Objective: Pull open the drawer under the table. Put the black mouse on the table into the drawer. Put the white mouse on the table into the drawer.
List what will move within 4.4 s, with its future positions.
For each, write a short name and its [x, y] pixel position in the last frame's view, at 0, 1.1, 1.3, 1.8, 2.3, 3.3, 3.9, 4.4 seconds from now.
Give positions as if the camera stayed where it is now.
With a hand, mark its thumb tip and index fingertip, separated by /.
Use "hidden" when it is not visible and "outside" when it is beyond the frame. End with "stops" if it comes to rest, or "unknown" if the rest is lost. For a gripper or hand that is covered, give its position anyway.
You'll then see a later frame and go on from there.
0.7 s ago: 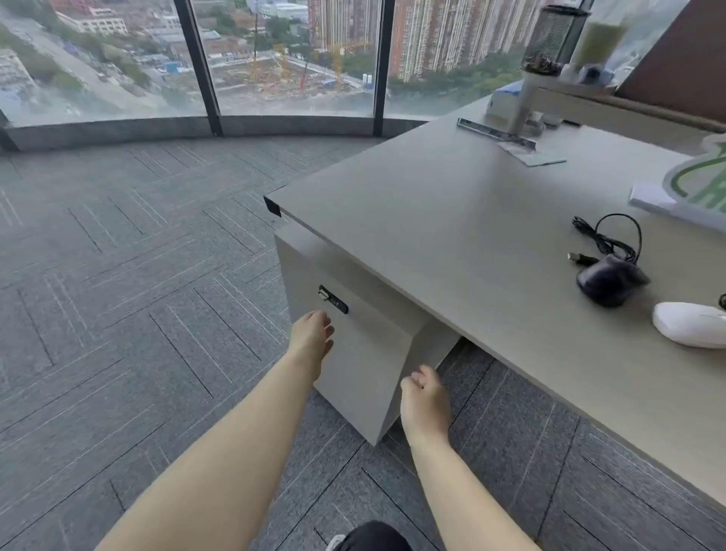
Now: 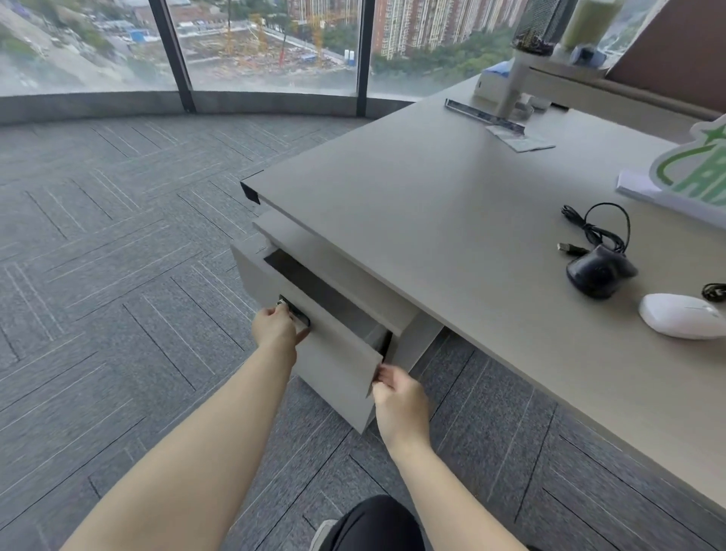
wooden desk drawer: [318, 312] [243, 378] [254, 359] stops
black ergonomic wired mouse: [600, 272] [600, 272] [600, 272] [611, 273] [612, 253] [221, 299] [232, 349] [229, 372]
rounded white mouse: [682, 316] [682, 316] [682, 316] [673, 306] [699, 315] [294, 327] hidden hidden
left hand: [286, 308]/[289, 310] [74, 434]/[74, 408] [275, 341]/[285, 314] [610, 292]/[595, 246] [631, 273]/[601, 240] [238, 309]/[215, 285] [247, 355]/[221, 342] [376, 271]/[380, 252]
right hand: [380, 386]/[365, 373] [277, 531]/[251, 521] [478, 414]/[454, 395] [661, 304]/[665, 283] [696, 330]/[715, 313] [293, 329]/[294, 320] [306, 358]/[314, 331] [455, 291]/[448, 296]

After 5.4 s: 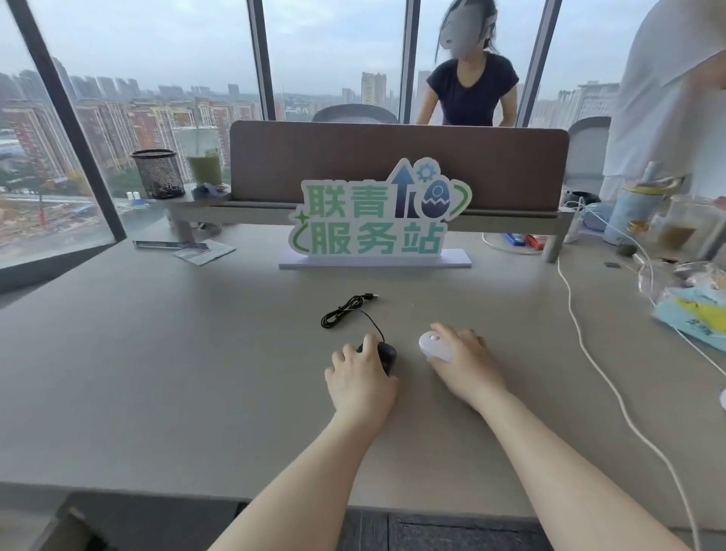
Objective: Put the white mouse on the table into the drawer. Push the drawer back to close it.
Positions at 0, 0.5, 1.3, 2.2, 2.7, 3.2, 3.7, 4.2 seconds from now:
wooden desk drawer: outside outside outside outside outside outside outside [3, 517]
black oval wired mouse: [378, 358] [37, 344] hidden outside outside outside outside hidden
slim white mouse: [439, 348] [238, 342] outside outside outside outside hidden hidden
left hand: [385, 373]/[376, 348] [87, 352]/[38, 314] outside outside outside outside outside outside
right hand: [434, 354]/[434, 327] [230, 357]/[243, 299] outside outside outside outside outside/[52, 549] [48, 530]/[95, 504]

